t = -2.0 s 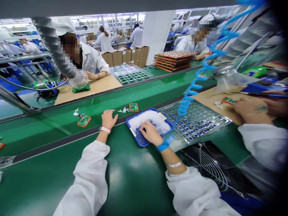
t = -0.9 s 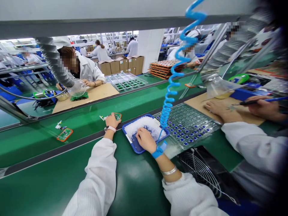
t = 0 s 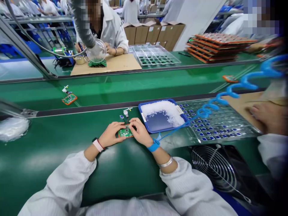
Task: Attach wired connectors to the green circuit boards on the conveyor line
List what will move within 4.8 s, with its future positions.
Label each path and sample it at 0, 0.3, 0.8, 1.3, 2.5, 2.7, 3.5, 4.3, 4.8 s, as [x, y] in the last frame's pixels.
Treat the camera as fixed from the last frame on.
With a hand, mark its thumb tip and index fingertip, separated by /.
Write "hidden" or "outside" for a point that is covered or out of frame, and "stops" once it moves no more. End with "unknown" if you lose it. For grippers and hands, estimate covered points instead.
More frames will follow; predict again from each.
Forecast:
green circuit board in orange case: [125, 132] [125, 133] [124, 133] [126, 131] [123, 133] [123, 133] [116, 88] [104, 94] [104, 94]
left hand: [126, 136]/[127, 128] [126, 128]/[127, 129] [124, 127]/[126, 130] [130, 141]/[127, 127] [125, 127]/[126, 129] [125, 127]/[125, 129] [115, 96]/[107, 86] [117, 107]/[116, 101] [118, 118]/[118, 113]
right hand: [130, 126]/[130, 129] [129, 127]/[129, 129] [129, 127]/[129, 130] [150, 118]/[150, 120] [129, 127]/[129, 130] [128, 127]/[128, 130] [151, 125]/[150, 128] [151, 116]/[150, 118] [163, 115]/[157, 113]

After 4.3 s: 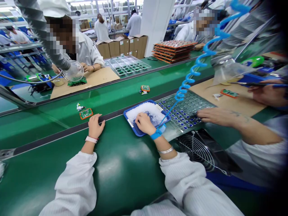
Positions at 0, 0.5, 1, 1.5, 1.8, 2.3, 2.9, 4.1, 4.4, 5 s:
green circuit board in orange case: [145, 89] [145, 89] [145, 89] [145, 89] [145, 89] [145, 89] [145, 89] [109, 100] [110, 114] [104, 138]
left hand: [104, 120]/[102, 115] [107, 131]/[106, 126] [108, 132]/[108, 127] [108, 132]/[107, 127] [108, 132]/[108, 127] [108, 132]/[107, 127] [108, 132]/[108, 128] [114, 107]/[109, 99] [116, 121]/[113, 111] [110, 146]/[109, 133]
right hand: [137, 120]/[136, 123] [147, 117]/[142, 116] [145, 119]/[141, 116] [145, 120]/[141, 119] [145, 120]/[140, 120] [146, 119]/[141, 118] [146, 119]/[141, 118] [150, 117]/[146, 114] [149, 117]/[145, 116] [147, 118]/[143, 116]

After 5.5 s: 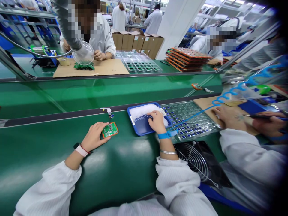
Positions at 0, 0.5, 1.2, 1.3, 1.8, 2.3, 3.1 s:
green circuit board in orange case: [110, 130] [110, 130] [112, 137] [112, 137] [111, 139] [111, 137] [112, 136]
left hand: [110, 137]/[109, 124] [110, 137]/[110, 124] [114, 135]/[115, 129] [114, 131]/[116, 130] [113, 132]/[114, 134] [112, 133]/[113, 130] [113, 133]/[114, 129]
right hand: [151, 118]/[147, 115] [149, 116]/[148, 117] [136, 120]/[136, 122] [124, 125]/[124, 127] [115, 131]/[115, 134] [123, 125]/[123, 127] [145, 118]/[145, 120]

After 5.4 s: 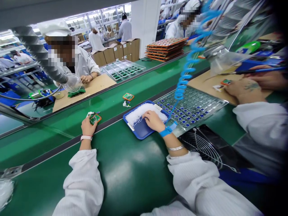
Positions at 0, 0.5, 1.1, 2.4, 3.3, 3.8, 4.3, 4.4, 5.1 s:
green circuit board in orange case: [94, 119] [86, 124] [15, 167] stops
green circuit board in orange case: [128, 97] [128, 97] [128, 97] [97, 109] [106, 153] [104, 158] [107, 157] [108, 156] [112, 151]
left hand: [97, 121]/[92, 116] [100, 120]/[98, 115] [119, 111]/[114, 107] [104, 113]/[95, 112] [117, 154]/[115, 141] [116, 144]/[117, 144] [116, 143]/[118, 144] [116, 143]/[117, 144] [123, 155]/[119, 140]
right hand: [146, 118]/[142, 119] [145, 118]/[140, 117] [145, 118]/[140, 118] [146, 117]/[145, 119] [129, 131]/[129, 134] [118, 142]/[119, 144] [118, 142]/[120, 145] [119, 142]/[120, 144] [146, 121]/[147, 123]

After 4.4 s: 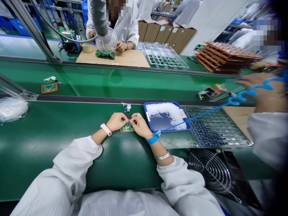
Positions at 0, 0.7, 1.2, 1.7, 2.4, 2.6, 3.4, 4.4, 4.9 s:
green circuit board in orange case: [127, 127] [131, 124] [130, 125] [130, 127] [154, 101] [133, 74] [87, 74] stops
left hand: [127, 120]/[128, 122] [131, 134]/[132, 120] [132, 124]/[133, 122] [130, 122]/[132, 124] [128, 105]/[124, 95] [120, 86]/[110, 74] [119, 105]/[119, 100] [118, 114]/[118, 111] [118, 113]/[118, 111]
right hand: [131, 121]/[131, 124] [164, 117]/[163, 119] [146, 118]/[145, 121] [134, 122]/[134, 125] [168, 113]/[166, 113] [166, 114]/[164, 112] [166, 116]/[162, 113] stops

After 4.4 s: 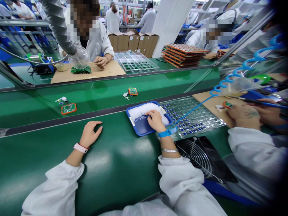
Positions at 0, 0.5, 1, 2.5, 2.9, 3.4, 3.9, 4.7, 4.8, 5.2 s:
green circuit board in orange case: [133, 91] [133, 91] [133, 91] [108, 93] [113, 94] [114, 117] [108, 133] stops
left hand: [102, 127]/[102, 124] [102, 127]/[103, 124] [102, 127]/[103, 125] [112, 97]/[105, 92] [115, 99]/[111, 93] [113, 123]/[112, 114] [111, 140]/[109, 128] stops
right hand: [150, 117]/[145, 115] [148, 117]/[144, 116] [148, 118]/[145, 115] [150, 115]/[148, 114] [154, 117]/[151, 115] [153, 117]/[149, 114] stops

